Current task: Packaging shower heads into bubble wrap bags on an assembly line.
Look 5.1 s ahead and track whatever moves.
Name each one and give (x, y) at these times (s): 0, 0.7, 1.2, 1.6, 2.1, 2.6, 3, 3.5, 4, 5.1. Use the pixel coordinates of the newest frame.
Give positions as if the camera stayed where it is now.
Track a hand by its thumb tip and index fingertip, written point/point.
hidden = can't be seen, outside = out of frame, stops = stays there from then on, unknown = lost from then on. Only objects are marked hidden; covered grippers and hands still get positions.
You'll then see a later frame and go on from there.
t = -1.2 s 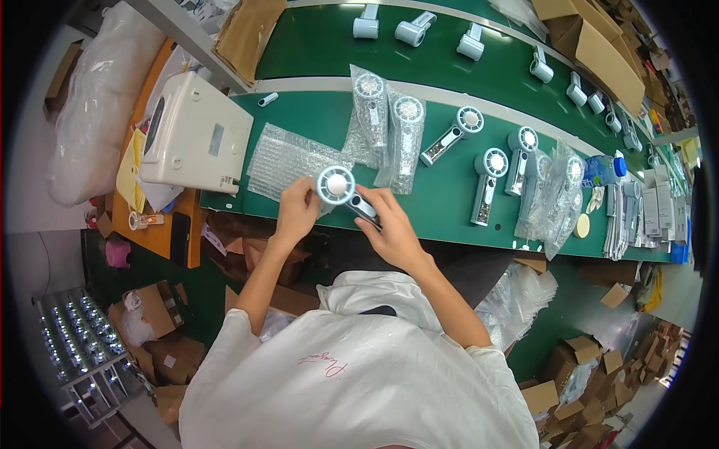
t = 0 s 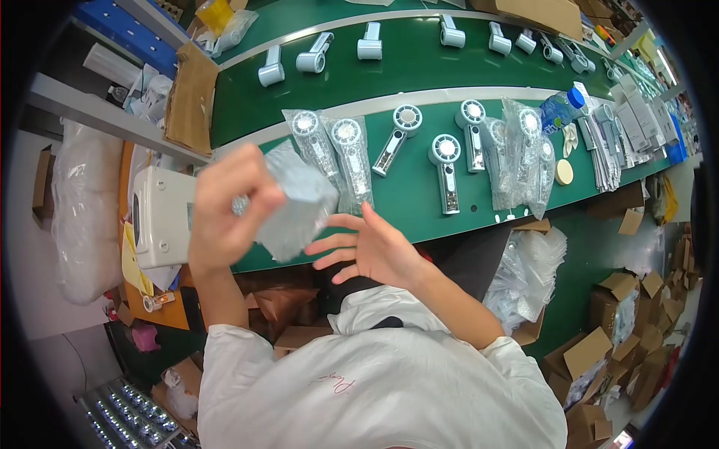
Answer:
light blue shower head: (294, 196) (283, 163) (294, 146) stops
bubble wrap bag: (290, 207) (284, 166) (297, 157) stops
light blue shower head: (271, 68) (259, 69) (239, 102) (306, 268) (348, 235) (373, 234) (377, 220) (338, 232) (394, 246) (379, 223)
bubble wrap bag: (257, 212) (257, 212) (257, 212) (257, 212) (257, 212) (262, 215) (267, 218) (265, 219) (252, 234) (252, 234)
left hand: (282, 191)/(267, 202) (271, 78)/(248, 75) (237, 148)/(212, 112) (287, 288)/(301, 232) (307, 231)/(298, 224) (299, 233)/(293, 236) (302, 235)/(299, 236) (299, 234)/(299, 233) (390, 288)/(372, 216) (328, 213)/(335, 199)
right hand: (362, 205)/(316, 226) (303, 204)/(287, 178) (348, 195)/(350, 165) (358, 272)/(330, 244) (372, 276)/(357, 239) (409, 249)/(357, 257) (411, 229)/(364, 255) (377, 235)/(335, 245) (409, 232)/(359, 239) (413, 229)/(364, 249)

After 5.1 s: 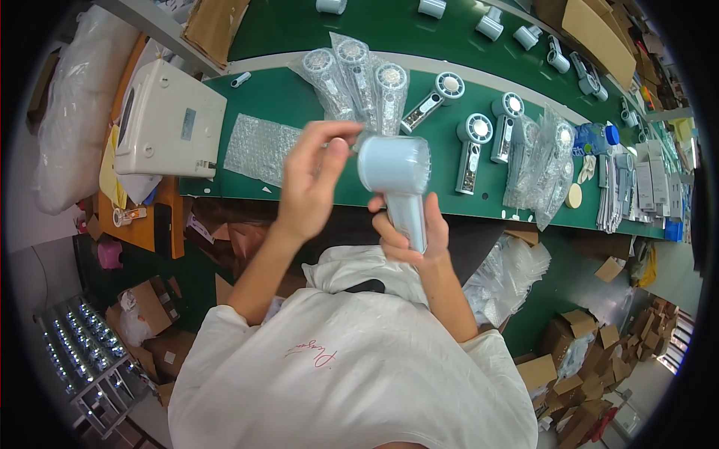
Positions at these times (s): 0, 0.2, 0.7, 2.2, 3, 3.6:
light blue shower head: (399, 180) (381, 159) (309, 152) (269, 106) (299, 87) (299, 87)
bubble wrap bag: (264, 150) (271, 150) (261, 149) (266, 101) (292, 86) (292, 86)
left hand: (353, 151)/(363, 139) (308, 172)/(303, 170) (289, 151)/(288, 158) (313, 95)/(309, 82) (362, 114)/(370, 111) (375, 112)/(371, 108)
right hand: (434, 196)/(376, 203) (400, 181)/(376, 165) (338, 181)/(331, 151) (385, 155)/(392, 139) (403, 136)/(406, 128) (418, 124)/(419, 117)

